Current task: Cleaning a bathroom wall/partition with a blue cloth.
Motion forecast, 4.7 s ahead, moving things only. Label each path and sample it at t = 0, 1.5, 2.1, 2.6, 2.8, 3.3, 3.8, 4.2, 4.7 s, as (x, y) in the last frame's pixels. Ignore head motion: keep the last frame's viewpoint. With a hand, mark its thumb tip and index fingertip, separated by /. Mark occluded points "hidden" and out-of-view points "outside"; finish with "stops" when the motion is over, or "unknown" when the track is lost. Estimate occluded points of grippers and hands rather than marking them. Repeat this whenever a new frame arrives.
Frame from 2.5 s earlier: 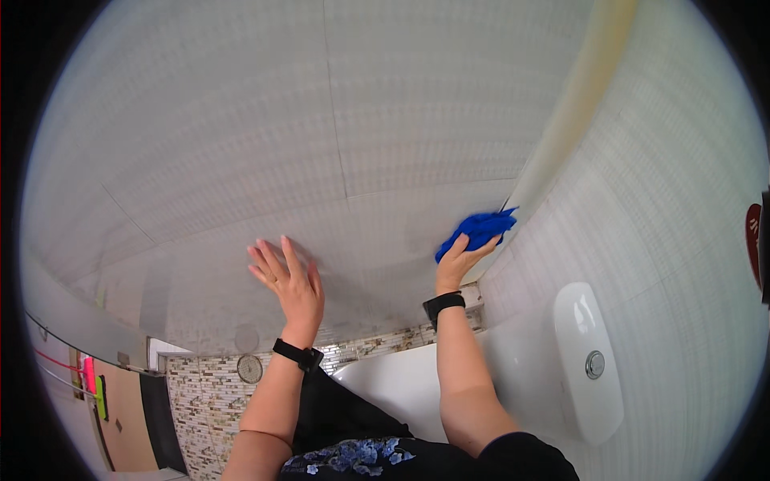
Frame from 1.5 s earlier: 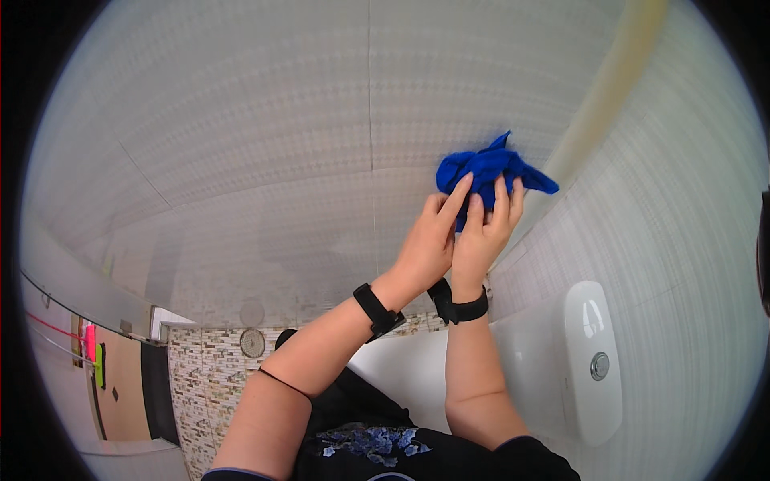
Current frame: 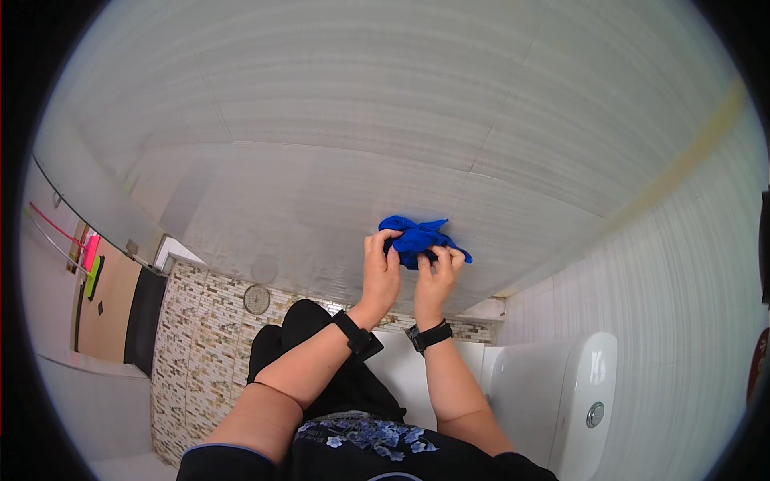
blue cloth: (419, 240) (351, 165) (325, 219) (299, 156) (304, 189) (292, 182) (289, 213) (320, 260) (334, 205)
left hand: (398, 248)/(402, 233) (356, 188)/(322, 147) (327, 233)/(304, 210) (311, 170)/(282, 142) (310, 201)/(284, 176) (297, 189)/(270, 168) (297, 217)/(269, 207) (318, 259)/(303, 261) (345, 222)/(305, 198)
right hand: (425, 256)/(434, 249) (378, 203)/(407, 166) (348, 238)/(341, 219) (343, 192)/(335, 161) (345, 215)/(333, 194) (335, 209)/(324, 184) (330, 235)/(314, 219) (341, 273)/(326, 260) (371, 228)/(356, 205)

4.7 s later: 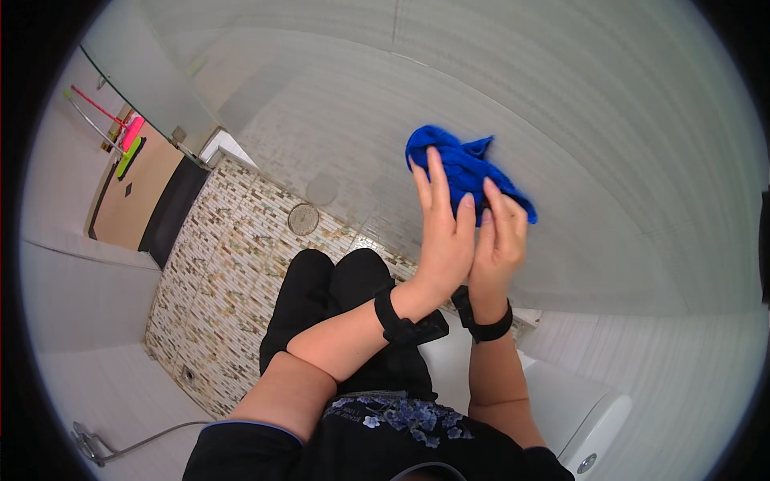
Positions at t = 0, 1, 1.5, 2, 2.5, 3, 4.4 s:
blue cloth: (466, 171) (517, 214) (475, 249) (574, 256) (522, 272) (602, 287) (593, 306)
left hand: (472, 196)/(432, 147) (502, 231)/(485, 197) (464, 254)/(460, 235) (552, 265)/(557, 236) (507, 276)/(508, 258) (583, 302)/(591, 273) (474, 259)/(477, 252)
right hand: (496, 212)/(493, 183) (524, 244)/(542, 223) (484, 265)/(495, 252) (557, 272)/(594, 265) (516, 281)/(536, 278) (590, 299)/(609, 299) (592, 307)/(611, 318)

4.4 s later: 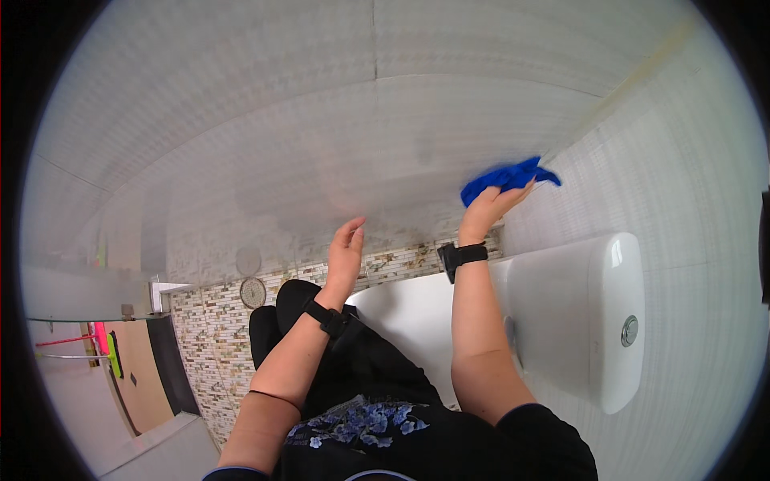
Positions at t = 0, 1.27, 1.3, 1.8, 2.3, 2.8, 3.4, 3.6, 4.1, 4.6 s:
blue cloth: (505, 179) (429, 213) (422, 216) (448, 223) (404, 227) (353, 221) (340, 224) (280, 236) (338, 228) (315, 240)
left hand: (365, 229)/(366, 220) (343, 251)/(343, 243) (341, 252)/(342, 244) (337, 255)/(339, 247) (344, 257)/(343, 248) (339, 226)/(339, 224) (339, 228)/(334, 225) (275, 238)/(265, 236) (332, 227)/(330, 233) (307, 241)/(304, 244)
right hand: (504, 182)/(536, 175) (442, 210)/(452, 202) (434, 211)/(443, 204) (464, 218)/(460, 211) (417, 220)/(419, 214) (375, 214)/(365, 206) (351, 220)/(341, 215) (293, 233)/(283, 230) (351, 227)/(344, 220) (326, 241)/(320, 235)

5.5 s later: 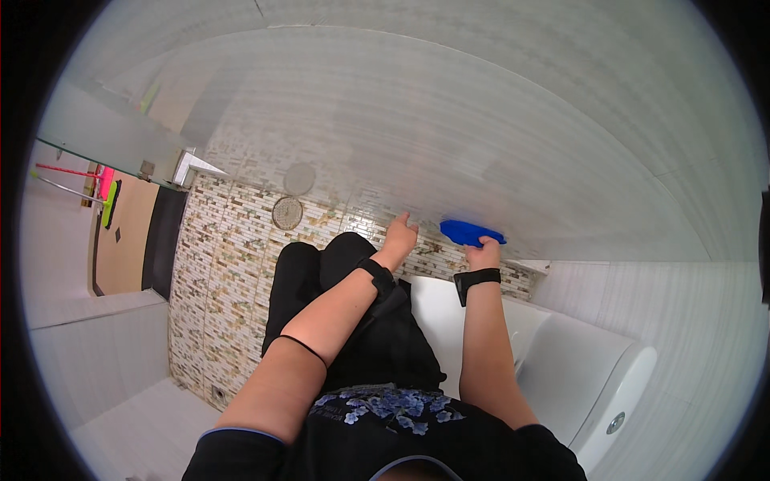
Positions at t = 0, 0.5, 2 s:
blue cloth: (470, 233) (400, 202) (410, 213)
left hand: (420, 226)/(410, 213) (383, 209)/(379, 195) (308, 203)/(301, 193)
right hand: (475, 241)/(473, 231) (412, 203)/(414, 190) (415, 223)/(418, 220)

